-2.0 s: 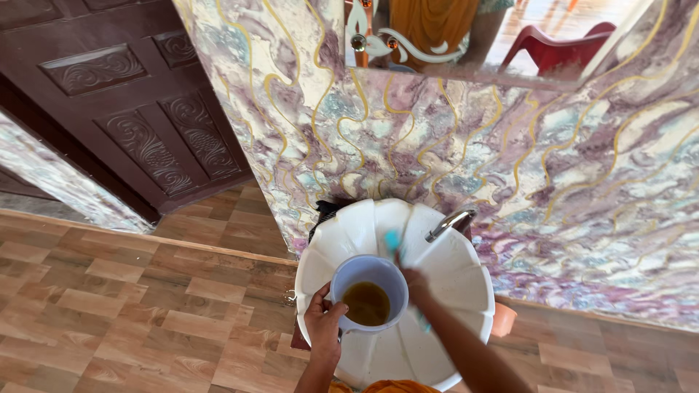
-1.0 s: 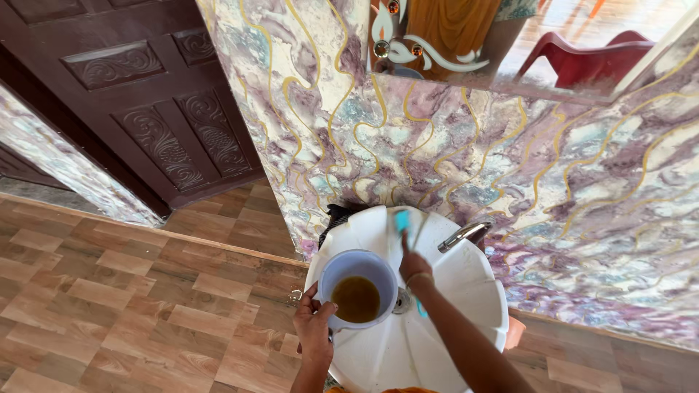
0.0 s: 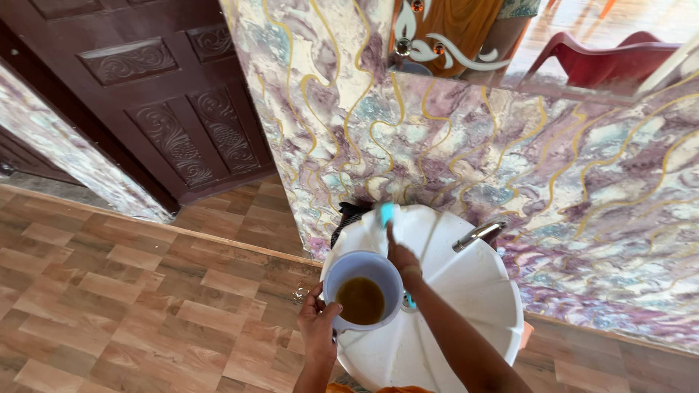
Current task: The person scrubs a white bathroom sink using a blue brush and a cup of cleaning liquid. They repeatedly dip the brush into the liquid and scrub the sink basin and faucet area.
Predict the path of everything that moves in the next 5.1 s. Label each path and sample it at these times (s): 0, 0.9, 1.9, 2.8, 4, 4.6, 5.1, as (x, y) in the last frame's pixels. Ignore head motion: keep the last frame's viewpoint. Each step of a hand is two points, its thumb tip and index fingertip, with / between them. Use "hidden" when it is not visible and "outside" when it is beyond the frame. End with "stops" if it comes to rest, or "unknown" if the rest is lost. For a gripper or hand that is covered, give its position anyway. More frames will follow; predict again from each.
light blue plastic cup: (363, 291) (342, 290) (346, 280) (361, 279) (375, 295) (382, 298) (383, 299)
turquoise scrub brush: (399, 257) (400, 313) hidden (404, 356) (426, 335) (431, 335) (461, 344)
left hand: (338, 306)/(326, 285) (318, 308)/(305, 286) (320, 294)/(307, 269) (335, 294)/(325, 269) (351, 305)/(341, 278) (355, 307)/(346, 281) (356, 308)/(347, 283)
right hand: (392, 254)/(395, 222) (383, 298)/(375, 279) (404, 303)/(401, 297) (393, 356)/(374, 323) (426, 345)/(415, 321) (430, 341)/(419, 330) (460, 347)/(437, 315)

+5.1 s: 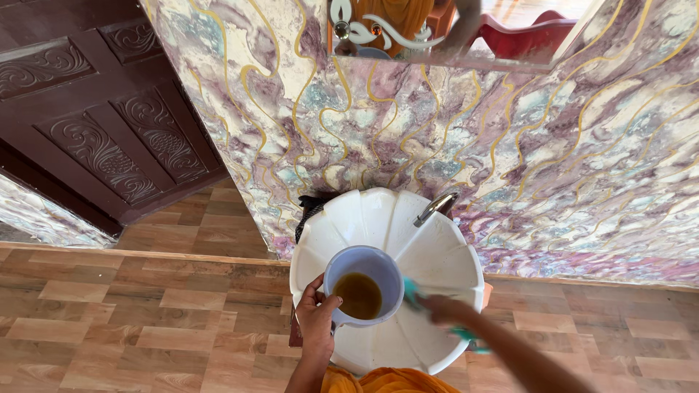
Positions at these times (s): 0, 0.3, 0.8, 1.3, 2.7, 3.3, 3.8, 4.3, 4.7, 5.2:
light blue plastic cup: (364, 285) (364, 286) (361, 287) (354, 287) (342, 282) (344, 282) (342, 282) (342, 282) (347, 276) (347, 272)
turquoise scrub brush: (440, 314) (454, 268) (438, 261) (404, 254) (385, 243) (385, 258) (375, 254) (378, 233) (379, 268) (386, 298)
left hand: (339, 298)/(327, 275) (340, 300)/(328, 277) (339, 301)/(325, 277) (331, 303)/(318, 279) (319, 299)/(305, 277) (322, 298)/(308, 276) (320, 299)/(306, 277) (319, 300)/(304, 278) (324, 294)/(310, 272) (325, 289)/(310, 266)
right hand: (440, 317)/(415, 292) (440, 280)/(430, 258) (434, 263)/(426, 236) (400, 251)/(399, 221) (376, 244)/(377, 210) (372, 261)/(379, 228) (363, 255)/(364, 227) (368, 230)/(371, 201) (368, 270)/(369, 251) (366, 291)/(364, 277)

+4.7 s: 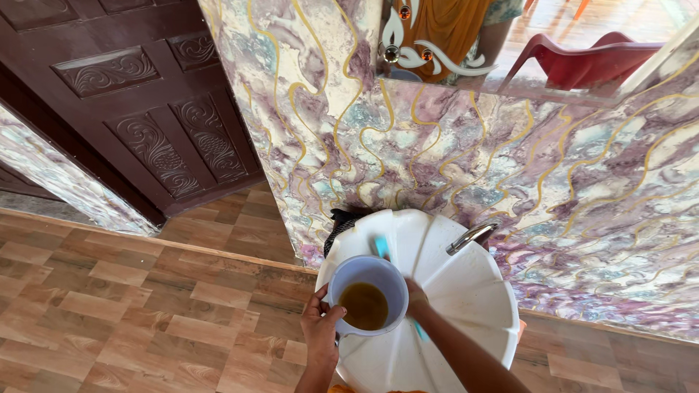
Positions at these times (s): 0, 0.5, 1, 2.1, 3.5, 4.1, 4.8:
light blue plastic cup: (368, 295) (369, 290) (366, 287) (378, 290) (387, 300) stops
turquoise scrub brush: (402, 288) (407, 321) (392, 347) (413, 379) (426, 347) (431, 336) (462, 302)
left hand: (344, 310)/(332, 285) (344, 305)/(332, 280) (340, 302)/(326, 278) (353, 304)/(342, 279) (362, 312)/(351, 286) stops
right hand: (390, 289)/(394, 270) (386, 310)/(386, 296) (377, 338)/(374, 331) (409, 387)/(382, 355) (426, 342)/(404, 308) (421, 338)/(415, 308) (454, 301)/(454, 291)

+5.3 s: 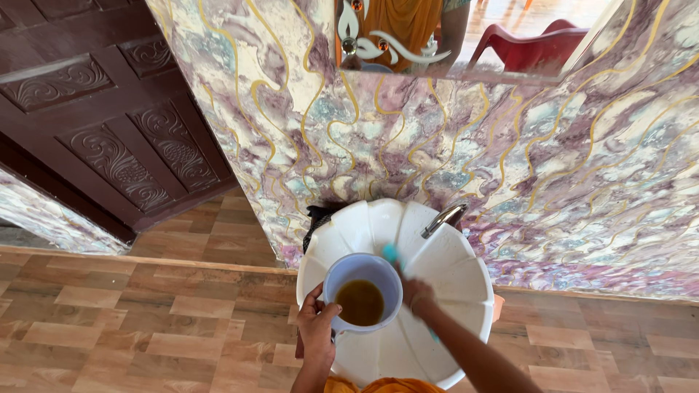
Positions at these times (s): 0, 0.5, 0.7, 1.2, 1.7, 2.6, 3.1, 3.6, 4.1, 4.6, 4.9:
light blue plastic cup: (363, 293) (357, 291) (353, 292) (351, 284) (353, 289) (350, 292) (340, 293) (327, 300) (329, 300) (322, 291) (321, 288)
turquoise scrub brush: (412, 291) (398, 289) (408, 235) (395, 269) (394, 282) (388, 238) (378, 255) (374, 292) (390, 310) (387, 287) (369, 336)
left hand: (338, 306)/(326, 284) (332, 308)/(320, 285) (330, 308)/(317, 286) (327, 301)/(314, 280) (330, 305)/(317, 283) (326, 309)/(314, 287) (317, 311)/(303, 291) (303, 321)/(290, 302) (305, 322)/(291, 303) (297, 315)/(285, 293) (299, 313)/(283, 290)
right hand: (404, 284)/(399, 255) (388, 290)/(391, 257) (400, 231)/(409, 202) (385, 266)/(390, 232) (384, 278)/(387, 243) (379, 234)/(378, 205) (369, 251)/(367, 220) (362, 296)/(367, 295) (374, 303)/(369, 290) (385, 291)/(378, 272) (354, 333)/(342, 312)

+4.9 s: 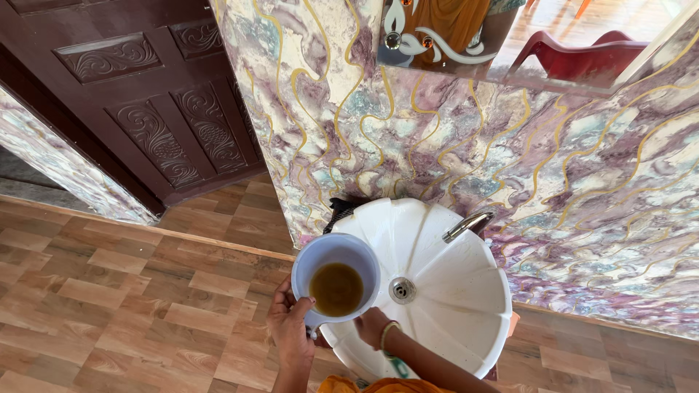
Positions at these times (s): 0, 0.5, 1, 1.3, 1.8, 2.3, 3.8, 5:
light blue plastic cup: (335, 277) (348, 278) (352, 283) (354, 282) (371, 291) (374, 290) (370, 291) (365, 284)
turquoise scrub brush: (376, 331) (377, 351) (406, 357) (424, 315) (421, 336) (439, 349) (447, 255) (414, 252)
left hand: (312, 299)/(297, 275) (322, 295)/(310, 274) (326, 297)/(315, 276) (328, 296)/(317, 273) (347, 301)/(338, 277) (349, 300)/(339, 277) (345, 304)/(334, 281) (341, 299)/(329, 277)
right hand: (362, 327)/(351, 304) (368, 349)/(351, 319) (400, 359)/(379, 327) (424, 329)/(410, 294) (419, 340)/(407, 322) (430, 351)/(417, 321) (442, 260)/(441, 226) (410, 249)/(412, 216)

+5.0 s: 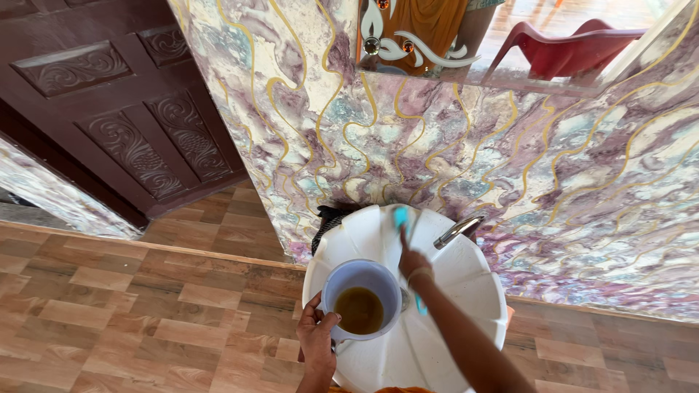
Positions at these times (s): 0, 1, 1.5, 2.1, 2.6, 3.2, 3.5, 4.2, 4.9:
light blue plastic cup: (362, 299) (361, 297) (359, 296) (353, 293) (365, 288) (369, 293) (376, 291) (388, 296) (386, 299)
turquoise scrub brush: (411, 261) (408, 260) (410, 271) (409, 239) (411, 270) (419, 311) (426, 264) (432, 343) (467, 308)
left hand: (337, 316)/(325, 293) (337, 314)/(324, 291) (336, 313)/(323, 291) (329, 312)/(316, 289) (338, 305)/(326, 282) (344, 309)/(333, 285) (352, 303)/(341, 282) (364, 309)/(353, 285) (361, 312)/(351, 288)
right hand: (406, 258)/(407, 225) (402, 257)/(399, 227) (393, 271)/(401, 239) (397, 241)/(403, 212) (409, 272)/(396, 239) (408, 304)/(406, 297) (417, 267)/(422, 233) (425, 332)/(415, 297) (464, 322)/(460, 307)

